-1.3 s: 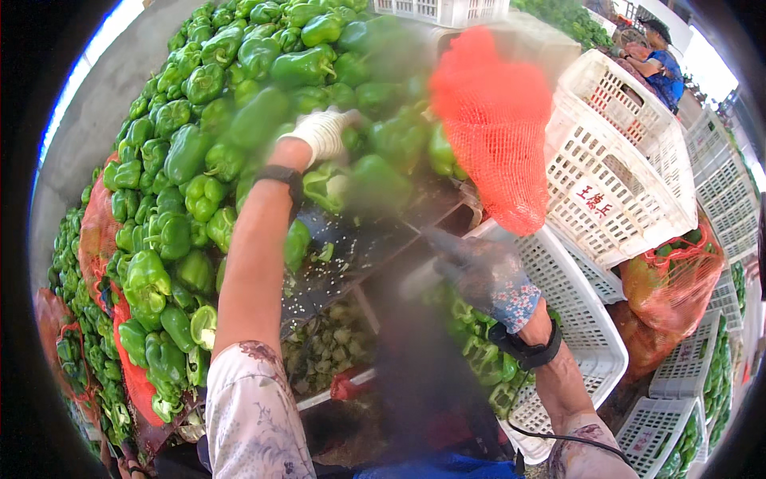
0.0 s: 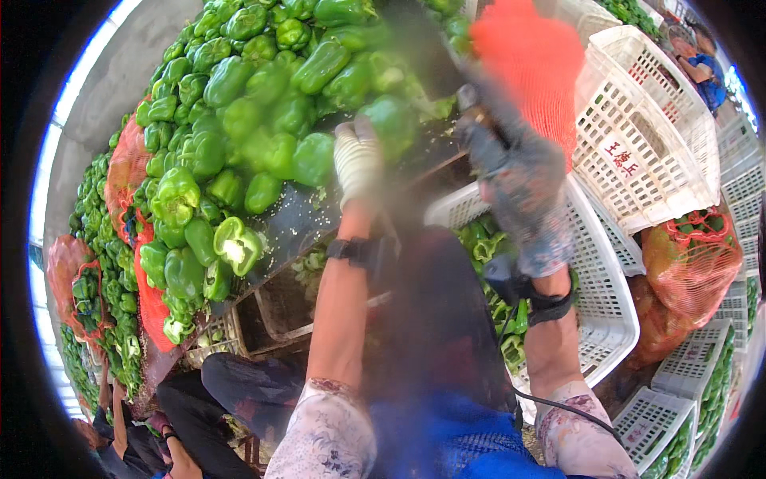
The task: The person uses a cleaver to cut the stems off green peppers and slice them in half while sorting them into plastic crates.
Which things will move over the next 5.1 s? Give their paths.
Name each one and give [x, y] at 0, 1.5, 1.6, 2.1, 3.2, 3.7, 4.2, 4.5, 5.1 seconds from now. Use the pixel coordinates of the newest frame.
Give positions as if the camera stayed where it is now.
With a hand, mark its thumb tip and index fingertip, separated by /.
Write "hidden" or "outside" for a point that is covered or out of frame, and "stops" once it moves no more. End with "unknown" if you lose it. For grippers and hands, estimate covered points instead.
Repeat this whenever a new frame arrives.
cleaver with wooden handle: [433, 60] [323, 182] [323, 186] [317, 187] [335, 139] [303, 126] [317, 125] [310, 224] [321, 173]
green bell pepper: hidden [293, 154] [292, 155] [315, 160] hidden hidden hidden hidden hidden
green bell pepper: hidden hidden hidden [260, 147] [299, 123] [295, 130] hidden hidden hidden
green bell pepper: hidden [226, 80] [226, 80] [226, 80] [226, 80] [226, 80] [226, 80] [230, 80] [292, 201]
left hand: [362, 114]/[357, 125] [269, 134]/[262, 132] [273, 134]/[266, 133] [285, 161]/[288, 158] [282, 120]/[283, 113] [289, 111]/[289, 108] [260, 106]/[247, 87] [264, 117]/[258, 84] [271, 173]/[268, 161]
right hand: [465, 126]/[466, 75] [381, 217]/[372, 183] [378, 221]/[368, 189] [330, 197]/[328, 171] [356, 172]/[364, 144] [332, 153]/[330, 149] [348, 152]/[362, 141] [349, 246]/[354, 234] [358, 216]/[362, 191]

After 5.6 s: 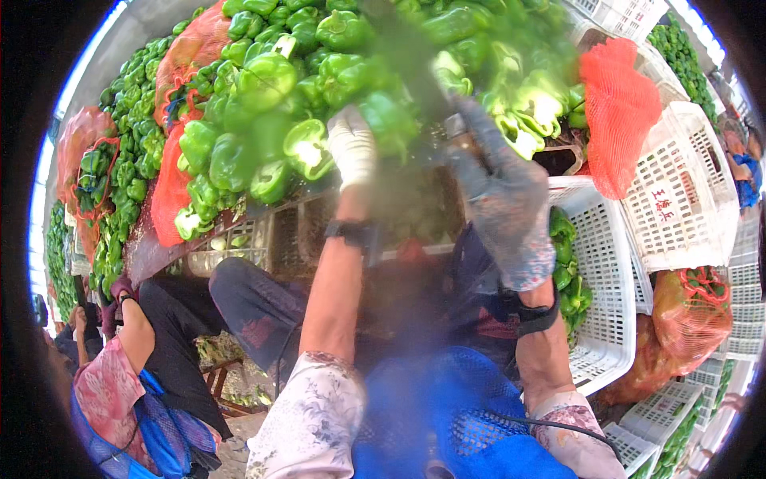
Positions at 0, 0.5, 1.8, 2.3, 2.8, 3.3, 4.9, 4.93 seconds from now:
cleaver with wooden handle: [419, 74] [412, 124] [409, 157] [406, 146] [401, 155] [425, 134] [546, 81] [553, 73]
green bell pepper: [342, 78] [342, 78] [373, 71] [380, 60] hidden hidden hidden hidden
green bell pepper: [342, 30] [342, 30] [342, 30] [342, 30] [343, 34] [370, 130] [498, 54] [504, 54]
left hand: [354, 107]/[353, 107] [366, 100]/[356, 94] [346, 76]/[337, 66] [390, 70]/[360, 42] [348, 12]/[331, 12] [344, 128]/[333, 119] [470, 62]/[453, 43] [478, 55]/[463, 36]
right hand: [442, 155]/[445, 111] [436, 156]/[440, 142] [442, 206]/[438, 178] [451, 195]/[447, 166] [454, 212]/[447, 175] [456, 181]/[455, 160] [545, 150]/[556, 120] [556, 134]/[567, 109]

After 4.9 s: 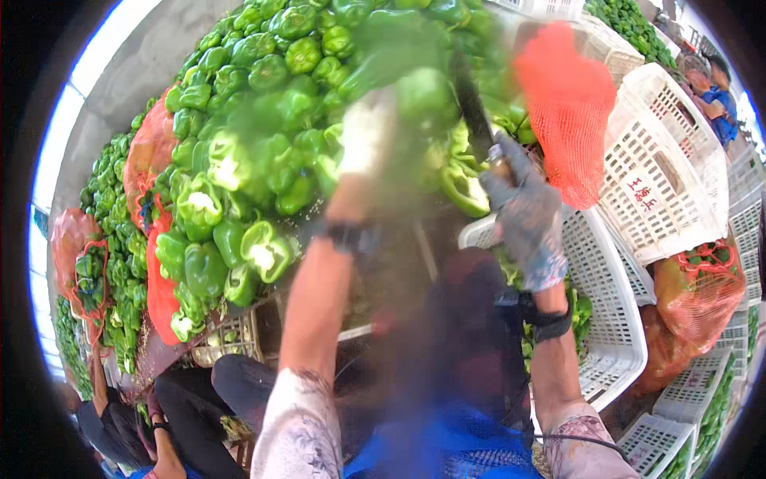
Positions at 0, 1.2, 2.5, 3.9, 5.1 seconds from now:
cleaver with wooden handle: [470, 105] [343, 234] [301, 220] [352, 246] [372, 221]
green bell pepper: hidden hidden [227, 187] [321, 218] hidden
left hand: [395, 106]/[378, 87] [313, 225]/[301, 230] [260, 187]/[226, 189] [314, 216]/[304, 214] [319, 168]/[284, 162]
right hand: [488, 177]/[497, 139] [389, 294]/[376, 250] [365, 301]/[359, 245] [401, 306]/[391, 262] [405, 289]/[406, 239]

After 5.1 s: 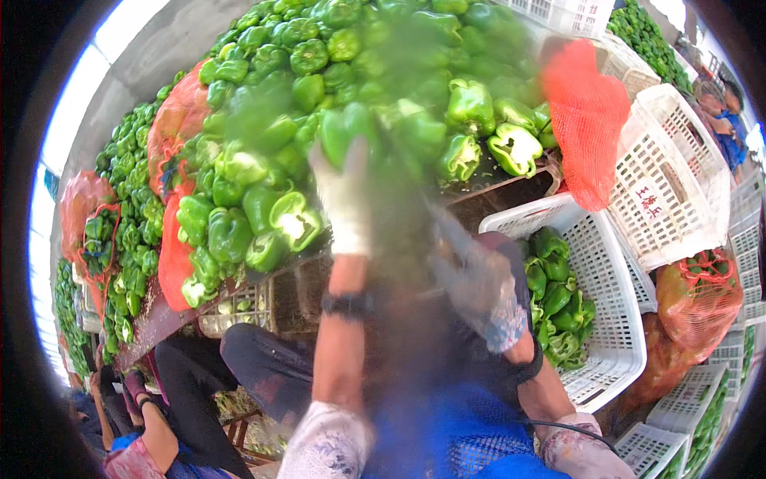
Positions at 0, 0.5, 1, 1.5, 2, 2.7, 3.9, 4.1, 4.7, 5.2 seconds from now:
cleaver with wooden handle: [413, 192] [540, 128] [464, 148] [384, 215] [356, 195] [427, 232] [460, 72] [481, 76] [465, 18] [455, 89]
green bell pepper: hidden hidden [361, 100] [359, 212] [354, 218] [376, 224] [414, 61] [430, 77] hidden hidden
left hand: [365, 142]/[327, 135] [448, 86]/[426, 67] [345, 107]/[331, 91] [351, 216]/[350, 206] [336, 223]/[334, 213] [364, 218]/[342, 217] [412, 70]/[386, 51] [374, 87]/[362, 82] [407, 103]/[381, 80] [365, 74]/[333, 71]
right hand: [437, 258]/[443, 212] [542, 204]/[560, 176] [493, 242]/[501, 193] [415, 273]/[410, 226] [429, 277]/[408, 227] [424, 282]/[414, 256] [468, 129]/[477, 103] [493, 134]/[501, 116] [470, 34]/[471, 28] [478, 162]/[487, 128]

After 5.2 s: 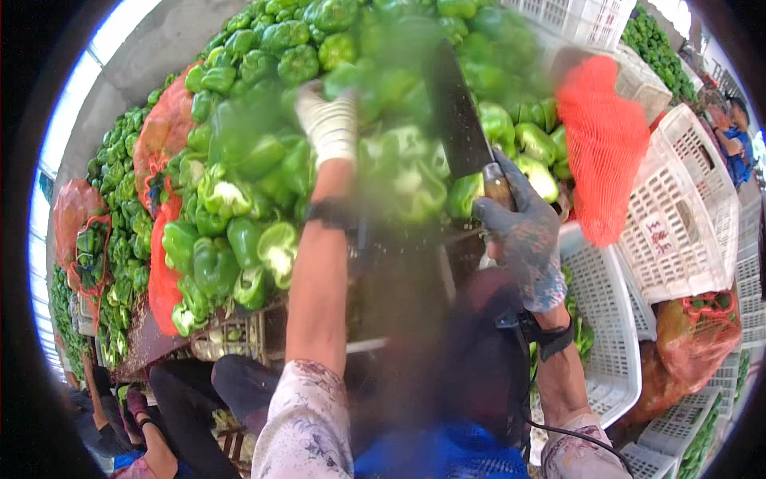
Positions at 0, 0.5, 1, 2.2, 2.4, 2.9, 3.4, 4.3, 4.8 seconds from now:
cleaver with wooden handle: [457, 114] [387, 239] [353, 234] [506, 116] [496, 121] [395, 217] [362, 234] [457, 150] [388, 223]
green bell pepper: [349, 86] [356, 229] [345, 230] hidden hidden hidden hidden hidden hidden
green bell pepper: hidden hidden hidden [391, 5] [386, 28] [371, 215] [350, 219] hidden hidden
left hand: [354, 88]/[319, 83] [332, 225]/[320, 230] [326, 236]/[324, 234] [417, 35]/[386, 16] [404, 34]/[364, 30] [341, 222]/[338, 229] [331, 236]/[331, 235] [313, 85]/[292, 88] [286, 113]/[280, 111]
right hand: [481, 204]/[492, 159] [431, 317]/[422, 268] [403, 314]/[401, 271] [521, 218]/[540, 171] [510, 229]/[526, 178] [424, 280]/[419, 229] [409, 295]/[408, 260] [494, 253]/[508, 203] [441, 283]/[437, 248]

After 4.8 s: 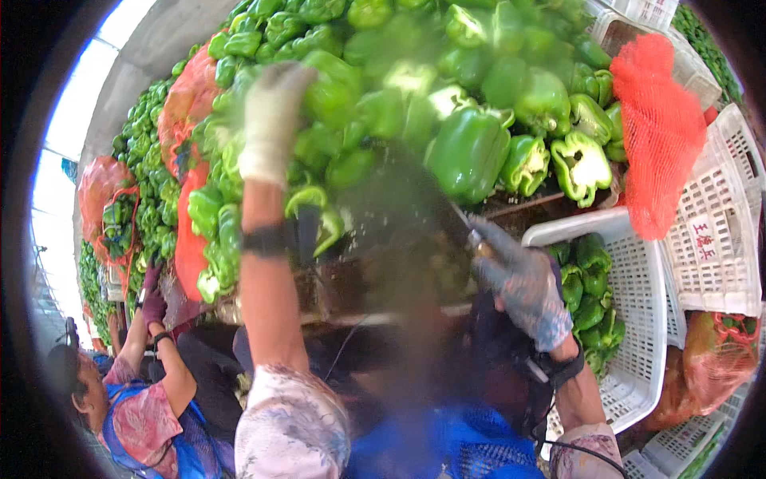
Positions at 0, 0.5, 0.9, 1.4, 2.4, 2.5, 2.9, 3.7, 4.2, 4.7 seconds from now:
cleaver with wooden handle: [429, 192] [383, 172] [392, 205] [421, 189] [409, 202] [416, 196] [384, 240] [408, 232] [404, 108] [453, 100]
green bell pepper: [330, 86] [380, 188] [386, 178] hidden hidden hidden hidden hidden hidden hidden
green bell pepper: hidden hidden hidden hidden [336, 129] [361, 190] [366, 228] [369, 232] [359, 88] hidden
left hand: [313, 70]/[308, 69] [357, 189]/[344, 175] [361, 190]/[348, 179] [294, 98]/[292, 92] [333, 145]/[308, 120] [357, 200]/[324, 168] [403, 238]/[348, 183] [394, 257]/[317, 209] [382, 101]/[328, 58] [289, 70]/[247, 62]
right hand: [481, 263]/[480, 222] [452, 287]/[452, 224] [420, 253]/[418, 223] [466, 281]/[459, 233] [452, 271]/[451, 236] [454, 272]/[452, 234] [450, 328]/[445, 285] [448, 334]/[449, 290] [449, 218]/[453, 162] [489, 236]/[504, 179]

